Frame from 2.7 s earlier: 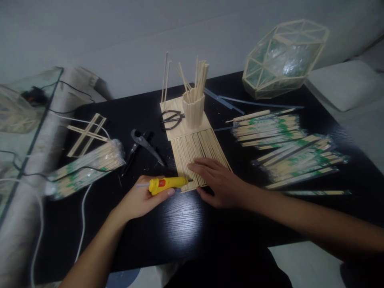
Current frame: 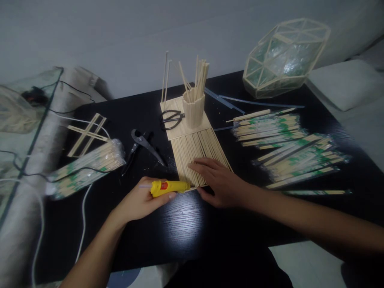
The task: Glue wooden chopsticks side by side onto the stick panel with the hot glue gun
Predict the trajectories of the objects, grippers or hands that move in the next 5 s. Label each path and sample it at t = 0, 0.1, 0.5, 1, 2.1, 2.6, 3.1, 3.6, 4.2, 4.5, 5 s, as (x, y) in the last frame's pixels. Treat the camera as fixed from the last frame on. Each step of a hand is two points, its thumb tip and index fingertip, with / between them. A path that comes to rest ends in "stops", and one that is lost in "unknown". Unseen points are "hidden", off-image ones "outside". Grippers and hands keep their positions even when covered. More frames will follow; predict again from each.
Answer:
yellow hot glue gun: (167, 187) (167, 183) (167, 187) (156, 171) (160, 173) stops
left hand: (175, 193)/(167, 200) (173, 190)/(170, 196) (173, 193)/(167, 200) (170, 177)/(171, 179) (173, 178)/(176, 176) stops
right hand: (199, 187)/(186, 167) (199, 187)/(185, 167) (199, 186)/(187, 168) (199, 186)/(193, 181) stops

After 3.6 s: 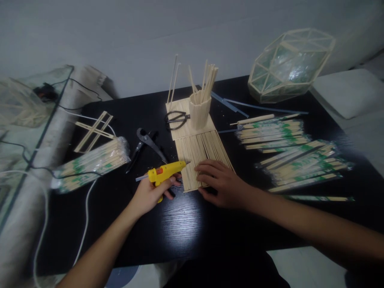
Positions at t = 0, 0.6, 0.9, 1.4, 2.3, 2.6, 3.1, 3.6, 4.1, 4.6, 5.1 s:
yellow hot glue gun: (164, 172) (165, 172) (165, 172) (166, 173) (165, 173) (167, 172) (168, 172) (144, 170) (104, 162) (104, 161) (92, 163)
black pruning shears: (146, 140) (146, 140) (146, 140) (146, 140) (146, 140) (146, 140) (146, 140) (146, 140) (147, 142) (151, 140) (152, 135)
left hand: (177, 178)/(179, 176) (177, 178)/(179, 175) (178, 178)/(179, 177) (178, 179)/(179, 177) (178, 179)/(179, 177) (178, 179)/(179, 177) (177, 179)/(180, 176) (160, 169)/(161, 171) (126, 156)/(124, 162) (122, 155)/(122, 160) (117, 154)/(114, 163)
right hand: (201, 187)/(197, 184) (200, 187)/(197, 184) (201, 186)/(197, 184) (200, 187)/(197, 184) (200, 186)/(197, 184) (200, 186)/(196, 183) (200, 187)/(197, 184) (202, 186)/(196, 184) (165, 161)/(162, 152) (161, 151)/(160, 148) (164, 148)/(164, 144)

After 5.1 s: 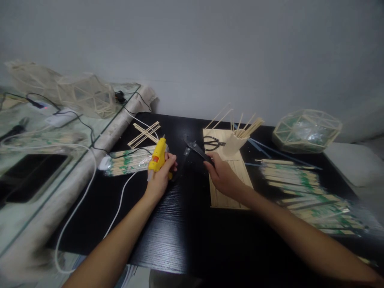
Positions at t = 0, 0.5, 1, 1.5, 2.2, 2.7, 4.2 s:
yellow hot glue gun: (158, 156) (172, 160) (171, 161) (179, 168) (177, 169) (171, 162) (176, 165)
black pruning shears: (195, 149) (190, 156) (189, 167) (196, 159) (192, 163) (189, 164) (227, 159)
left hand: (179, 155)/(169, 161) (185, 165)/(183, 162) (193, 166)/(186, 160) (195, 185)/(192, 169) (204, 183)/(185, 175) (196, 172)/(180, 168) (193, 164)/(187, 171)
right hand: (204, 162)/(202, 159) (199, 175)/(197, 170) (195, 183)/(195, 173) (199, 177)/(197, 175) (195, 184)/(195, 194) (200, 204)/(193, 193) (239, 171)/(237, 168)

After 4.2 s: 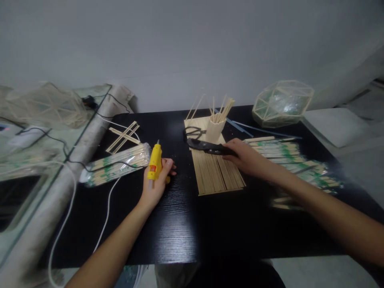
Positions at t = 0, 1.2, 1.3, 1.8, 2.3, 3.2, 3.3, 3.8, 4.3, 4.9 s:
yellow hot glue gun: (155, 163) (159, 162) (160, 162) (172, 165) (181, 172) (174, 162) (174, 163) (175, 164) stops
black pruning shears: (208, 147) (208, 161) (208, 161) (210, 160) (210, 160) (210, 160) (210, 160) (210, 160) (205, 162) (206, 160)
left hand: (172, 159)/(169, 166) (174, 156)/(173, 165) (174, 157)/(174, 165) (184, 167)/(179, 170) (189, 174)/(188, 171) (188, 165)/(183, 164) (188, 165)/(183, 164) (188, 166)/(185, 166) (188, 167)/(187, 165) (189, 167)/(188, 168)
right hand: (222, 156)/(220, 154) (223, 162)/(215, 156) (223, 162)/(216, 155) (237, 170)/(238, 165) (234, 173)/(235, 168) (232, 174)/(230, 168) (232, 174)/(229, 168) (232, 172)/(228, 166) (205, 171)/(200, 154) (210, 169)/(208, 152)

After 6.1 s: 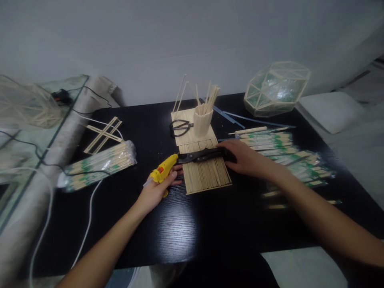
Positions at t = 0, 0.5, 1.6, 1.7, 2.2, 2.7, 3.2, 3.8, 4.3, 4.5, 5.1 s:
yellow hot glue gun: (164, 169) (164, 169) (163, 172) (161, 173) (163, 173) (163, 174) (164, 178) (167, 177) (168, 178) (168, 178) (171, 182)
left hand: (178, 171)/(180, 165) (178, 171)/(180, 165) (178, 173)/(178, 172) (176, 174)/(175, 175) (175, 176)/(170, 179) (176, 178)/(171, 182) (175, 184)/(171, 185) (173, 183)/(174, 189) (173, 186)/(175, 188) (173, 186)/(174, 188) (175, 188)/(172, 192)
right hand: (227, 160)/(214, 148) (215, 167)/(213, 147) (205, 186)/(197, 181) (203, 188)/(197, 182) (203, 190)/(196, 182) (205, 189)/(198, 187) (204, 190)/(197, 183) stops

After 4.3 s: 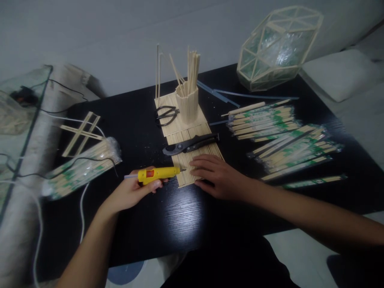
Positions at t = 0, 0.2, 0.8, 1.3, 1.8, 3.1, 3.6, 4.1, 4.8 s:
yellow hot glue gun: (156, 174) (157, 174) (161, 177) (163, 179) (164, 179) (164, 177) (163, 175) (162, 175) (165, 180)
left hand: (162, 182)/(165, 183) (163, 182)/(165, 183) (166, 184)/(164, 187) (168, 183)/(164, 189) (169, 183)/(162, 190) (169, 181)/(164, 187) (169, 179)/(164, 185) (169, 179)/(163, 185) (172, 185)/(163, 191)
right hand: (196, 182)/(190, 177) (195, 182)/(189, 177) (196, 181)/(190, 175) (198, 180)/(190, 176) (198, 180)/(190, 176) (198, 180)/(187, 173) (198, 180)/(187, 168) stops

